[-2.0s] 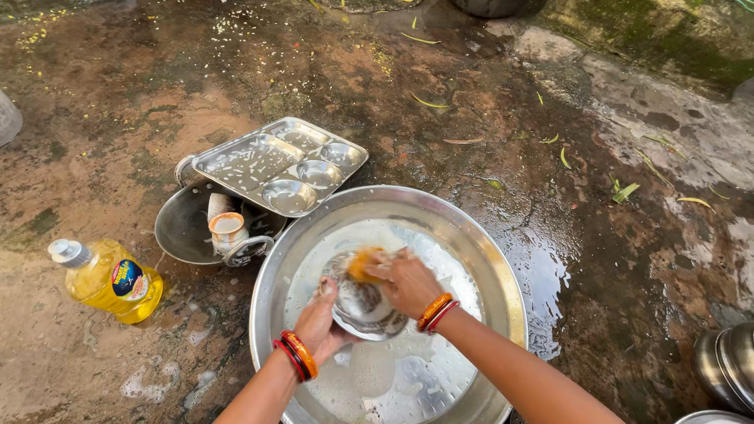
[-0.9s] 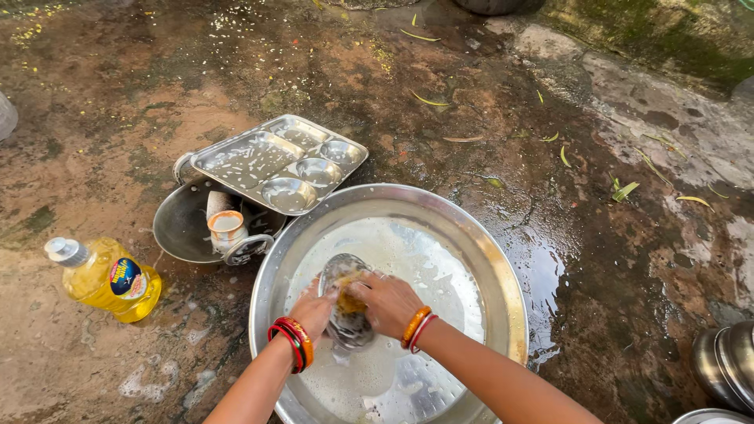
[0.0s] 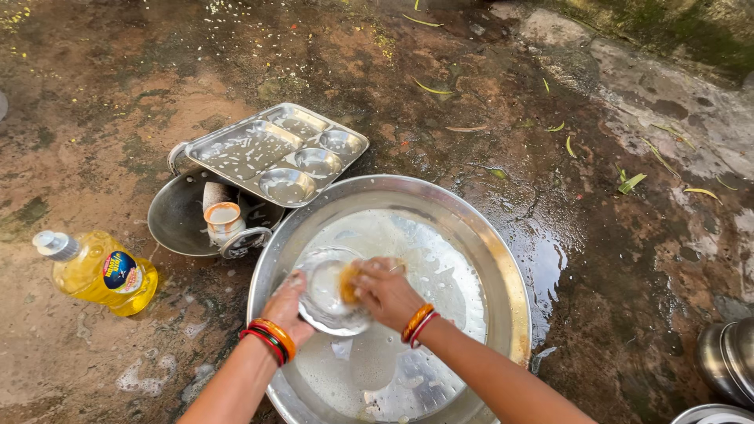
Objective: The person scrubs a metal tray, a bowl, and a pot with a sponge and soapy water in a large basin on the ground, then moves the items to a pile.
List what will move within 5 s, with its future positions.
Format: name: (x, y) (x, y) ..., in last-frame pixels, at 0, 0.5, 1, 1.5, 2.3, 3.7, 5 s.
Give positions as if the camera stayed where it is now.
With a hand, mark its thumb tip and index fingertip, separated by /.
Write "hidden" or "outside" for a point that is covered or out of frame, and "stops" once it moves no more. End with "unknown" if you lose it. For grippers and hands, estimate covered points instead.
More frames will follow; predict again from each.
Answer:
orange scrubbing sponge: (350, 284) (350, 302) (417, 278) (393, 265) (360, 235) (343, 266) (342, 251)
shallow steel bowl: (333, 291) (339, 284) (356, 293) (324, 294) (357, 297) (360, 314) (344, 320)
left hand: (307, 276)/(323, 270) (319, 272)/(324, 259) (315, 280)/(326, 278) (306, 287)/(311, 272) (343, 290)/(350, 281) (362, 315)/(361, 293) (337, 303)/(343, 294)
right hand: (357, 293)/(351, 281) (360, 297)/(360, 291) (423, 246)/(408, 260) (395, 290)/(389, 268) (360, 245)/(361, 222) (340, 271)/(347, 254) (345, 251)/(352, 240)

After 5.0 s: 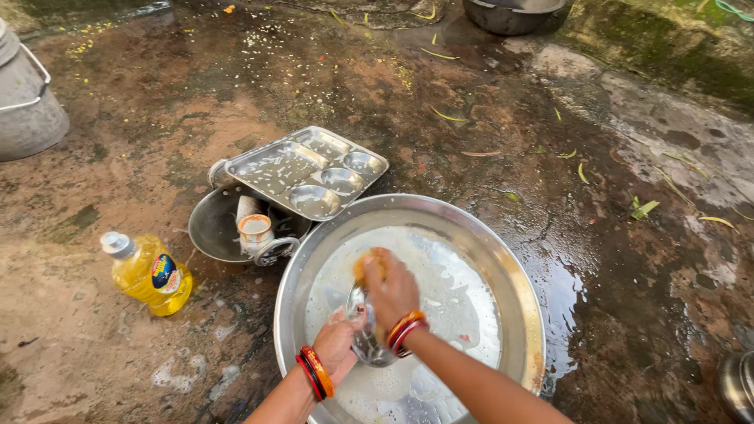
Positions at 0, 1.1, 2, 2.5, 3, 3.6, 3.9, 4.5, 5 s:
orange scrubbing sponge: (369, 264) (379, 301) (388, 297) (471, 241) (502, 246) (464, 274) (444, 289) (444, 307) (438, 260)
shallow steel bowl: (370, 327) hidden (224, 229) stops
straight-sided round steel container: outside outside outside outside (565, 230) (467, 225) (484, 237) (419, 236) (394, 278)
left hand: (362, 313)/(367, 306) (211, 222)/(211, 228) (318, 269)/(322, 266) (408, 275)/(414, 273) (451, 272)/(457, 269) (433, 258)/(423, 258) (427, 263)/(414, 256) (363, 251)/(347, 241) (355, 265)/(342, 250)
right hand: (372, 263)/(378, 254) (381, 269)/(381, 283) (395, 253)/(382, 273) (478, 265)/(487, 238) (519, 252)/(517, 243) (430, 282)/(427, 269) (462, 291)/(451, 277) (454, 300)/(444, 280) (444, 274)/(443, 258)

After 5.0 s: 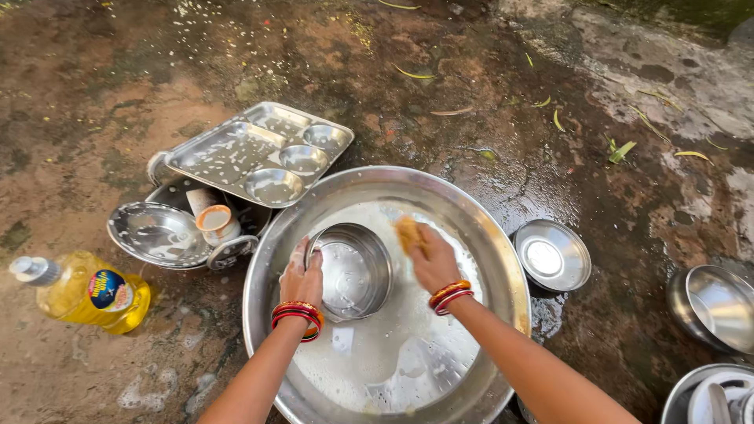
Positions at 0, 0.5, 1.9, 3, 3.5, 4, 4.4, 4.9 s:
orange scrubbing sponge: (408, 233) (380, 254) (371, 268) (362, 310) (373, 262) (363, 316) (364, 309) (350, 268)
straight-sided round steel container: (346, 272) (374, 278) (372, 283) (373, 278) (368, 278) (373, 279) (369, 275) (363, 280)
left hand: (318, 251)/(304, 235) (351, 255)/(352, 237) (344, 259)/(353, 243) (341, 252)/(347, 244) (339, 257)/(346, 244) (343, 251)/(349, 248) (342, 254)/(347, 247) (332, 275)/(343, 244)
right hand: (416, 247)/(413, 230) (388, 272)/(383, 266) (383, 284)/(378, 276) (368, 310)/(366, 307) (392, 275)/(390, 273) (370, 309)/(365, 310) (383, 301)/(375, 306) (360, 272)/(356, 266)

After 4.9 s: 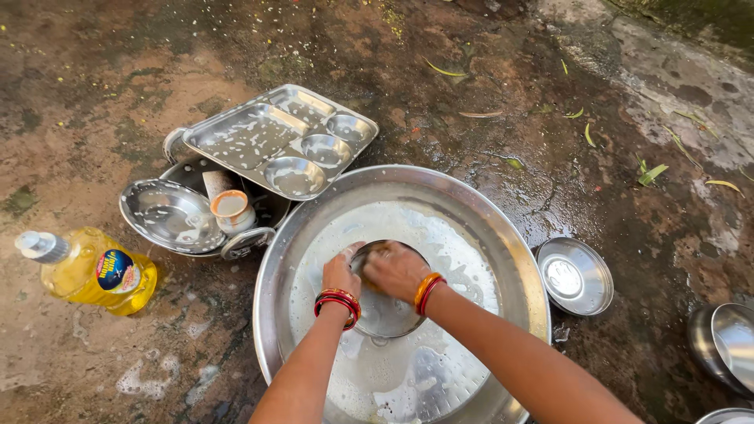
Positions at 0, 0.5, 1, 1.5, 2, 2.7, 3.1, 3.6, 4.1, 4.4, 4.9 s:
orange scrubbing sponge: (368, 271) (366, 322) (378, 298) (383, 284) (393, 272) (381, 285) (406, 263) (379, 280) (379, 308) (389, 289) (389, 305)
straight-sided round steel container: (388, 290) (380, 259) (380, 263) (380, 255) (386, 243) (377, 250) (350, 259) (377, 261) (391, 256) stops
left hand: (349, 276)/(363, 245) (360, 237)/(374, 215) (364, 233)/(373, 216) (355, 229)/(362, 207) (364, 230)/(374, 199) (348, 232)/(359, 204) (335, 235)/(315, 207) (365, 248)/(369, 216) (361, 255)/(376, 216) (361, 252)/(374, 215) (372, 255)/(381, 216)
right hand: (378, 276)/(374, 269) (360, 329)/(358, 297) (390, 307)/(377, 291) (397, 294)/(386, 280) (382, 305)/(369, 282) (399, 289)/(384, 276) (411, 279)/(413, 258) (381, 302)/(376, 284) (370, 314)/(368, 296) (392, 295)/(383, 286) (376, 307)/(374, 286)

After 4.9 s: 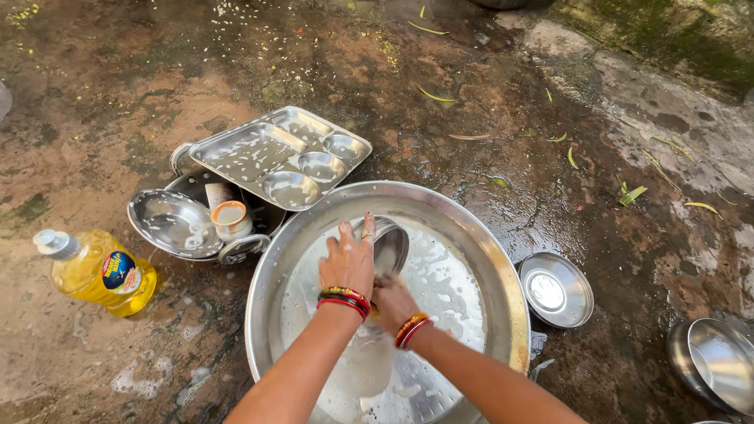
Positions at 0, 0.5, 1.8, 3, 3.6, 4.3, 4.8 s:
orange scrubbing sponge: (375, 306) (368, 301) (376, 290) (370, 313) (382, 311) (354, 284) (362, 250)
straight-sided round steel container: (379, 256) (375, 258) (369, 248) (370, 251) (375, 261) (366, 266) (373, 271)
left hand: (358, 255)/(367, 220) (350, 249)/(361, 216) (339, 238)/(350, 204) (347, 240)/(357, 215) (350, 242)/(365, 216) (340, 246)/(327, 224) (348, 252)/(351, 229)
right hand: (362, 308)/(362, 288) (378, 301)/(369, 294) (381, 287)/(375, 283) (376, 300)/(367, 293) (385, 300)/(376, 292) (371, 299)/(348, 280) (365, 272)/(364, 263)

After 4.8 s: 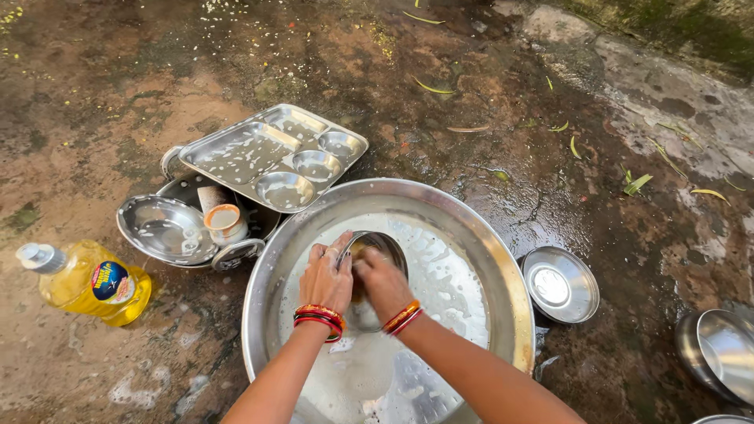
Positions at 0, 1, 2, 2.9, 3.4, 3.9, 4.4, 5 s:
orange scrubbing sponge: (359, 256) (365, 285) (368, 265) (408, 260) (407, 246) (348, 263) (361, 254) (387, 243)
straight-sided round steel container: (371, 278) (353, 262) (367, 289) (384, 288) (378, 281) (363, 287) stops
left hand: (344, 259)/(347, 236) (334, 248)/(328, 226) (341, 247)/(356, 280) (343, 255)/(349, 291) (326, 248)/(338, 281) (328, 246)/(337, 278) (330, 247)/(331, 279) (313, 250)/(325, 279)
right hand: (364, 279)/(362, 269) (363, 269)/(355, 266) (380, 245)/(376, 238) (394, 231)/(390, 244) (400, 226)/(392, 230) (364, 243)/(369, 248) (371, 240)/(374, 248) (383, 219)/(376, 237)

